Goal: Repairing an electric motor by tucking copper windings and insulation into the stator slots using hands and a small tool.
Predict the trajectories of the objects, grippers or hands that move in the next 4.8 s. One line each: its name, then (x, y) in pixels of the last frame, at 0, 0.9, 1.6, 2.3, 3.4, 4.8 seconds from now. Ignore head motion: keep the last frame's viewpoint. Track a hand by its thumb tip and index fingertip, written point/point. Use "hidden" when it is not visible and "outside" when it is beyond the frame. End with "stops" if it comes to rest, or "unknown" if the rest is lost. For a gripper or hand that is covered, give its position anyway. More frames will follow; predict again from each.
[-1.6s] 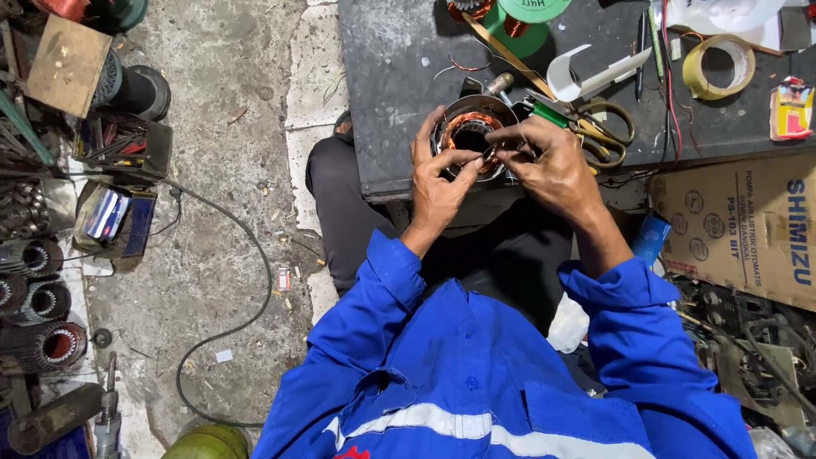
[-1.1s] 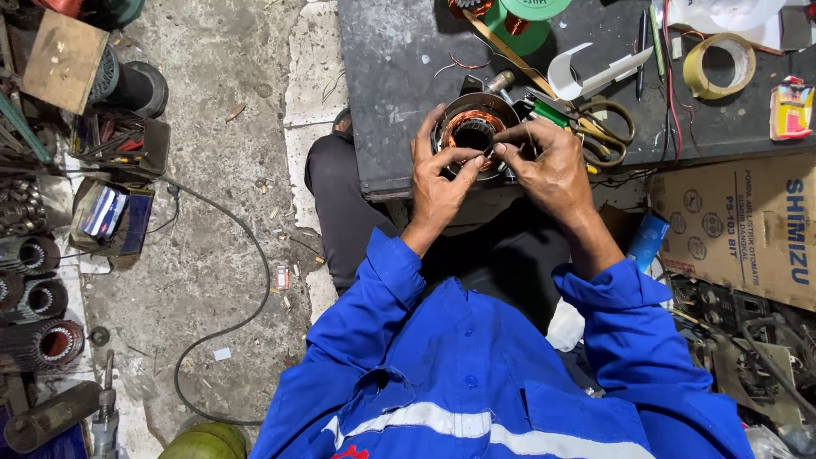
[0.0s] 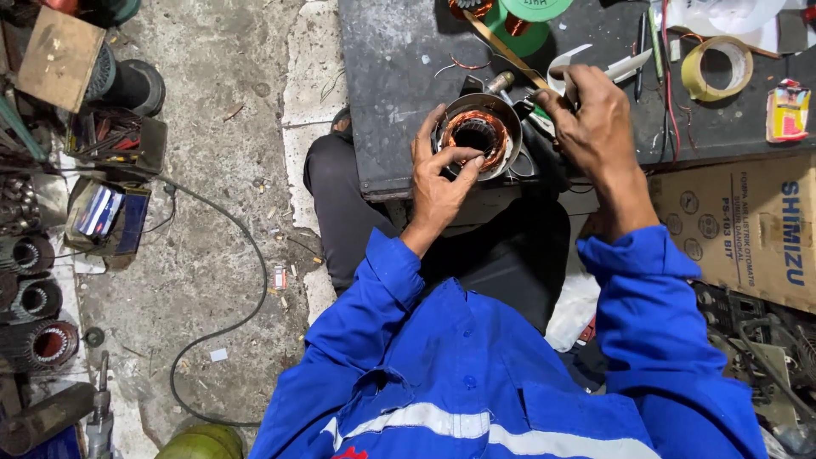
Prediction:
curled white insulation strip: (589, 74) (597, 18) stops
right hand: (541, 97)/(557, 87) (498, 141)/(495, 140) (494, 144)/(490, 138) (501, 144)/(505, 132) (491, 146)/(501, 113) (510, 139)/(504, 126)

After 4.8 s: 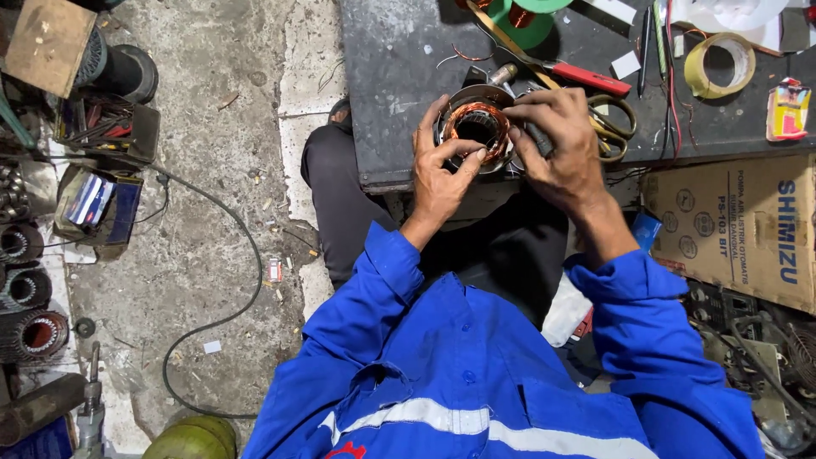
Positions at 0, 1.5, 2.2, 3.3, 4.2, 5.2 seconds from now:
right hand: (514, 130)/(509, 117) (508, 118)/(499, 101) (490, 148)/(490, 144) (508, 141)/(492, 145) (494, 145)/(498, 151) (499, 148)/(504, 152)

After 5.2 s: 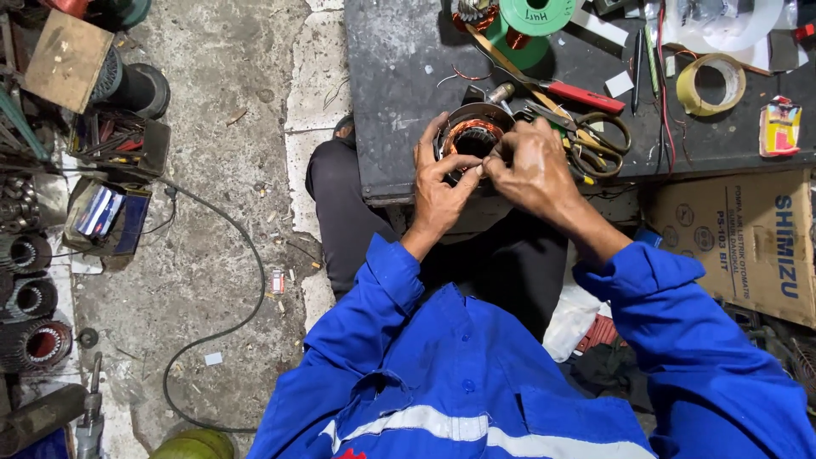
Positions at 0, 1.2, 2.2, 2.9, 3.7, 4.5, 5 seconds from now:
right hand: (497, 162)/(503, 166) (484, 162)/(498, 156) (492, 165)/(498, 160) (504, 150)/(493, 156) (521, 133)/(502, 126) (495, 162)/(508, 155) (502, 154)/(495, 160)

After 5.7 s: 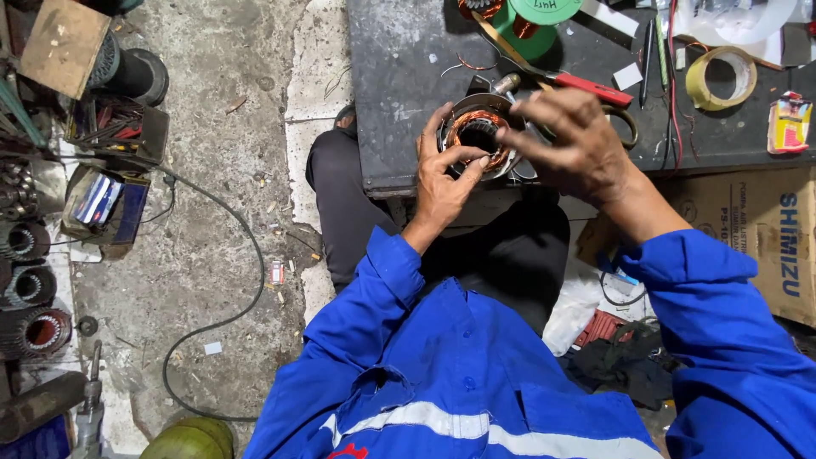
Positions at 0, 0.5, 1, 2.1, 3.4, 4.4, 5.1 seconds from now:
left hand: (484, 162)/(486, 154) (486, 164)/(487, 155) (482, 159)/(486, 158) (486, 163)/(487, 154) (487, 163)/(488, 154) (487, 164)/(487, 155) (449, 151)/(452, 131)
right hand: (519, 135)/(507, 133) (495, 158)/(501, 156) (519, 133)/(509, 112) (529, 134)/(505, 138) (509, 151)/(505, 155) (509, 150)/(500, 153) (614, 156)/(616, 140)

